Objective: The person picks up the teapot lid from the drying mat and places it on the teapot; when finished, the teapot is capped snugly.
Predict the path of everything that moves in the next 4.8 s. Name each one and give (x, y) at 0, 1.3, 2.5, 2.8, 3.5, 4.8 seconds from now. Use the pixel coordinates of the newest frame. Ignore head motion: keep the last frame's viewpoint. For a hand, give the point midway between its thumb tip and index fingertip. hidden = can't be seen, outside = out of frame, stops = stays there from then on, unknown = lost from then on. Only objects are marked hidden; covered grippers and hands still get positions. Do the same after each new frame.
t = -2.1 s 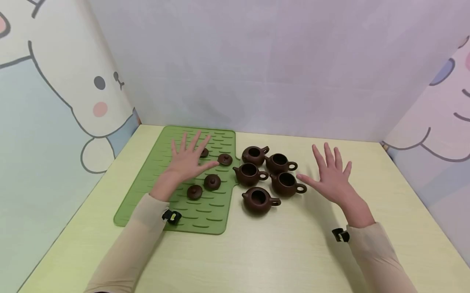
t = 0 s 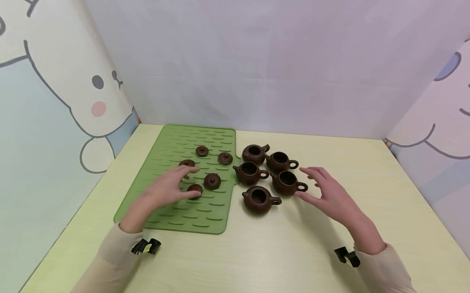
brown clay teapot lid: (195, 190) (195, 190) (196, 192) (199, 191) (210, 190) (239, 191)
left hand: (198, 182) (192, 191) (192, 193) (195, 192) (207, 192) (238, 192)
right hand: (300, 183) (287, 197) (276, 204) (274, 204) stops

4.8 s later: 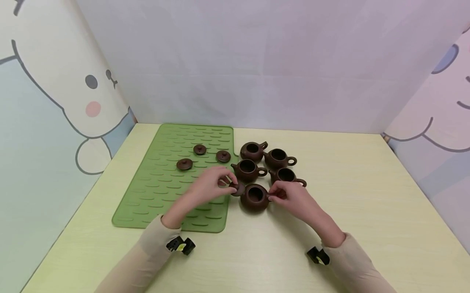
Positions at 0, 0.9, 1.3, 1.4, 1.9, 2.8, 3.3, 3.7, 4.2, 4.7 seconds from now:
brown clay teapot lid: (237, 190) (256, 193) stops
left hand: (236, 190) (254, 194) (256, 195) (256, 195) (256, 194) (247, 189) (239, 183) (231, 180) (221, 177) (215, 177)
right hand: (270, 200) (270, 200) (270, 200) (270, 200) (270, 200) (274, 200) (278, 198) (282, 197) (289, 193) (293, 191)

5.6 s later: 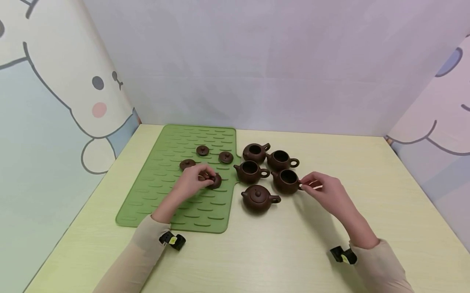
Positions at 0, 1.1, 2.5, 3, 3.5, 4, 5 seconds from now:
brown clay teapot lid: (214, 181) (214, 181) (237, 172) (252, 170) (269, 170) (283, 173) (289, 178)
left hand: (213, 180) (213, 180) (237, 171) (251, 169) (270, 169) (285, 172) (293, 175)

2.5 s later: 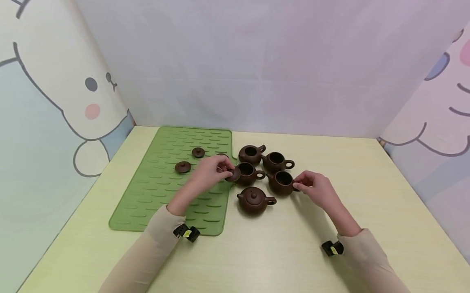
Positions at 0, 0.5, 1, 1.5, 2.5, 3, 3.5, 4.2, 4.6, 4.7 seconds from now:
brown clay teapot lid: (233, 174) (248, 172) (265, 171) (278, 175) (285, 179) stops
left hand: (232, 173) (247, 171) (265, 170) (280, 173) (288, 176) (289, 177) (288, 176) (270, 165) (253, 159) (248, 158)

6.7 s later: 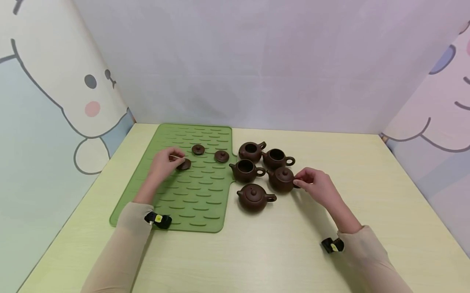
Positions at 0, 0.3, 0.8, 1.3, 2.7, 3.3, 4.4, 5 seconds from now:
brown clay teapot lid: (184, 164) (184, 164) (183, 164) (184, 164) (215, 160) (237, 163) (247, 166) (246, 166)
left hand: (182, 157) (180, 161) (179, 162) (180, 161) (214, 158) (237, 161) (248, 163) (235, 150)
right hand: (297, 182) (297, 182) (298, 179) (287, 169) (261, 171) (262, 171) (264, 168) (282, 159)

